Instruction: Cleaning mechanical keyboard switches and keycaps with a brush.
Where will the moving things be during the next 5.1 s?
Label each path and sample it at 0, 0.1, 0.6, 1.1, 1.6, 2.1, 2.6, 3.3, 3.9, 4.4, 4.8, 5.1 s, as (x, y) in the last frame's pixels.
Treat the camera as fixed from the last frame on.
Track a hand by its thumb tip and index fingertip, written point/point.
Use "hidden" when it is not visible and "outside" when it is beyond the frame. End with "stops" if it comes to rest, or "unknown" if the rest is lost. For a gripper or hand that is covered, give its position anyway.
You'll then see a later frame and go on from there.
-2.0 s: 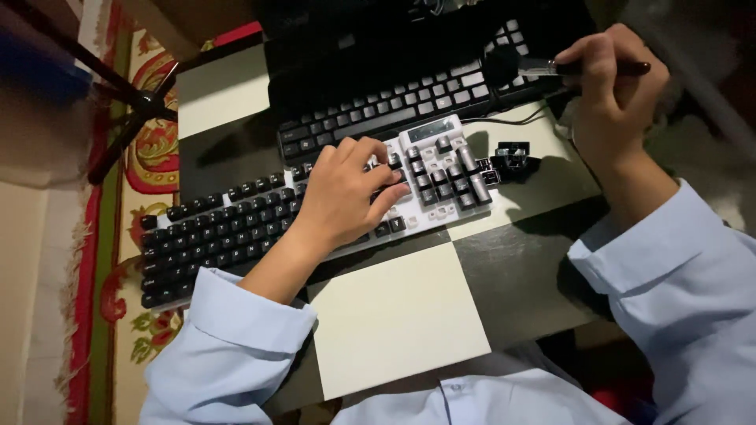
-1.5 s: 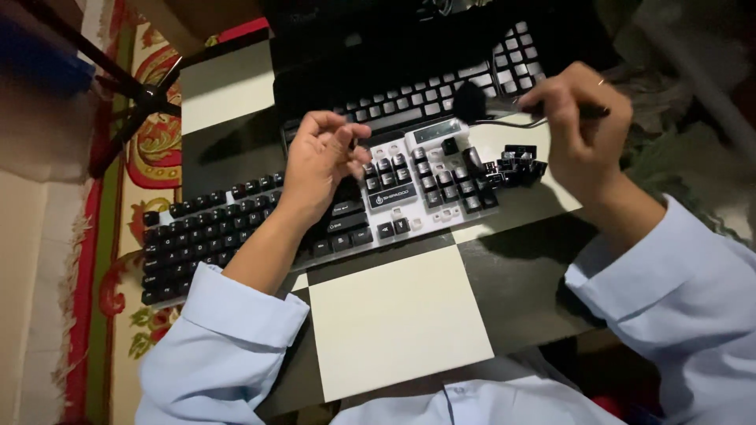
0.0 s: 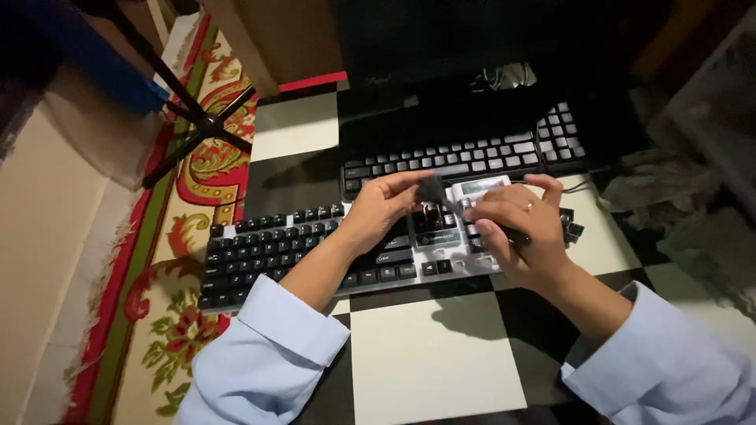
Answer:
black makeup brush with silver ferrule: (474, 217) (473, 224) (477, 214) (477, 220) (472, 208) (518, 199) (539, 167) (480, 224) (548, 130) (506, 161) (497, 162) (500, 150)
black keycap: (422, 187) (423, 183) (425, 185) (427, 184) (421, 183) (424, 179) (425, 184) (425, 187) (472, 178) (489, 189) (488, 195) (489, 186)
left hand: (417, 191)/(429, 178) (414, 186)/(428, 175) (413, 185)/(425, 172) (416, 187)/(431, 175) (409, 186)/(421, 170) (419, 189)/(427, 169) (412, 177)/(429, 169) (413, 173)/(431, 184) (468, 168)/(477, 157) (485, 176)/(490, 158) (490, 183)/(493, 160) (471, 176)/(473, 157)
right hand: (481, 220)/(475, 214) (480, 222)/(472, 223) (488, 217)/(481, 212) (487, 214)/(479, 213) (491, 212)/(484, 210) (534, 188)/(528, 198) (568, 177)/(566, 177) (491, 239)/(484, 229) (554, 160)/(550, 141) (501, 198)/(504, 174) (496, 205)/(499, 181) (498, 194)/(501, 165)

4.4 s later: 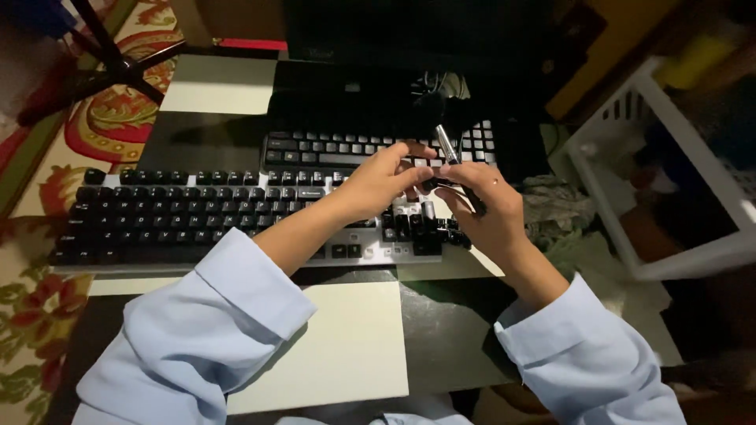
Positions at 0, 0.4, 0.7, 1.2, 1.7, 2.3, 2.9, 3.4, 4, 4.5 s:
black makeup brush with silver ferrule: (451, 157) (443, 156) (446, 149) (438, 162) (432, 161) (441, 169) (444, 163) stops
left hand: (427, 171)/(432, 156) (432, 178)/(436, 158) (415, 169)/(418, 151) (395, 201)/(411, 191) (396, 198)/(421, 188) (401, 194)/(419, 190) (406, 208)/(424, 184) (416, 199)/(429, 188) (426, 193)/(425, 188) (425, 192)/(429, 166)
right hand: (440, 191)/(449, 168) (435, 198)/(443, 174) (436, 190)/(445, 162) (433, 196)/(436, 172) (429, 196)/(433, 169) (448, 196)/(436, 177) (436, 191)/(442, 169) stops

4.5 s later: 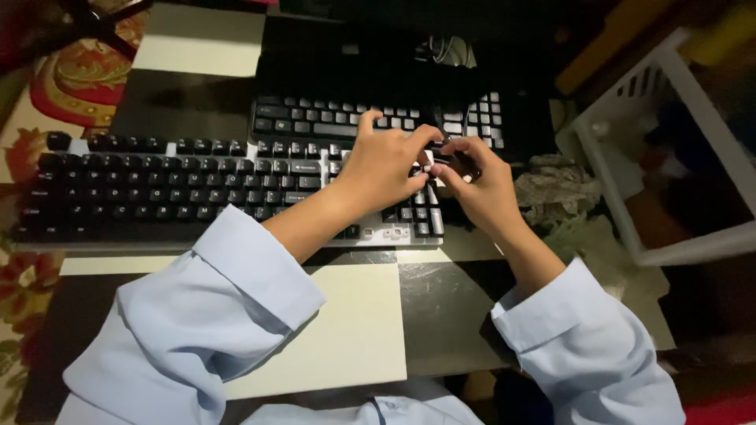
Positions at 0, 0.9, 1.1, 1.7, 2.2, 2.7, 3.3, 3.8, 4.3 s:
black makeup brush with silver ferrule: (450, 142) (464, 131) (484, 124) (478, 130) (458, 141) (462, 137) (501, 124) (546, 110) (544, 109)
left hand: (429, 172)/(435, 145) (421, 170)/(425, 156) (423, 166)/(426, 150) (425, 174)/(427, 161) (419, 174)/(423, 127) (413, 158)/(425, 161) (409, 157)/(430, 148) (460, 226)/(470, 203) (465, 231)/(465, 228)
right hand: (436, 165)/(444, 149) (447, 153)/(459, 151) (470, 142)/(463, 141) (461, 168)/(463, 161) (434, 198)/(438, 166) (444, 193)/(438, 165) (477, 181)/(462, 159) (535, 141)/(521, 141) (529, 136)/(520, 139)

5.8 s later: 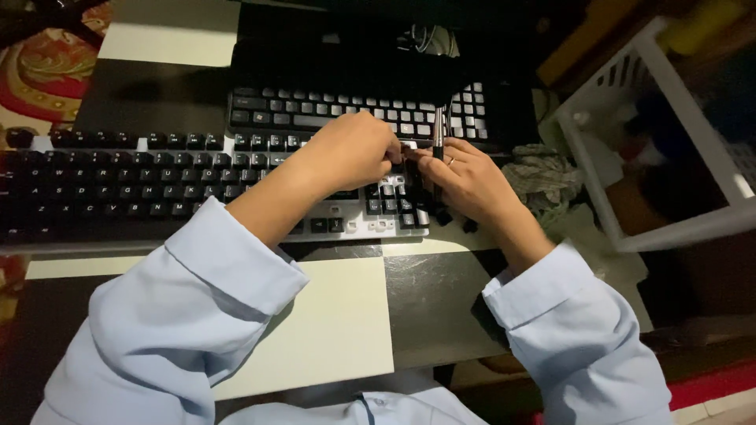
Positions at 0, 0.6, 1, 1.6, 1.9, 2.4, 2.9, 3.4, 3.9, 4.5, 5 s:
black makeup brush with silver ferrule: (438, 139) (483, 127) (441, 150) (419, 170) (412, 167) (412, 187) (413, 177) (443, 146) (429, 171) (419, 166) (435, 159)
black keycap: (399, 155) (399, 122) (388, 131) (390, 134) (391, 136) stops
left hand: (382, 161)/(392, 159) (390, 124)/(408, 114) (380, 129)/(400, 123) (387, 139)/(402, 133) (380, 141)/(396, 135) (384, 139)/(397, 137) (381, 141)/(395, 138) (385, 136)/(395, 132) (386, 135)/(397, 127) (387, 139)/(395, 138) (385, 136)/(396, 134)
right hand: (432, 174)/(424, 165) (463, 148)/(458, 144) (468, 177)/(455, 142) (423, 182)/(428, 162) (409, 192)/(413, 170) (412, 199)/(413, 188) (411, 200)/(408, 189) (440, 169)/(439, 157) (440, 173)/(434, 167) (420, 188)/(414, 177) (438, 168)/(434, 162)

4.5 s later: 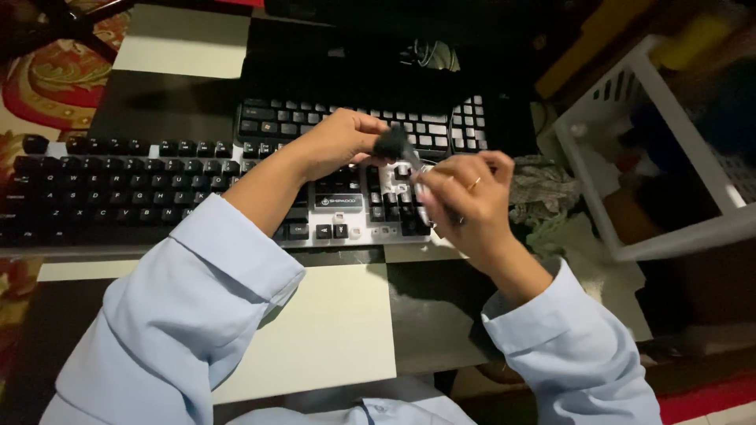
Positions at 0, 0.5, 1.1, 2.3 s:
black makeup brush with silver ferrule: (422, 174) (437, 167) (429, 168) (402, 189)
right hand: (422, 195)/(417, 185) (440, 176)/(436, 170) (435, 183)/(429, 173) (392, 210)/(395, 202)

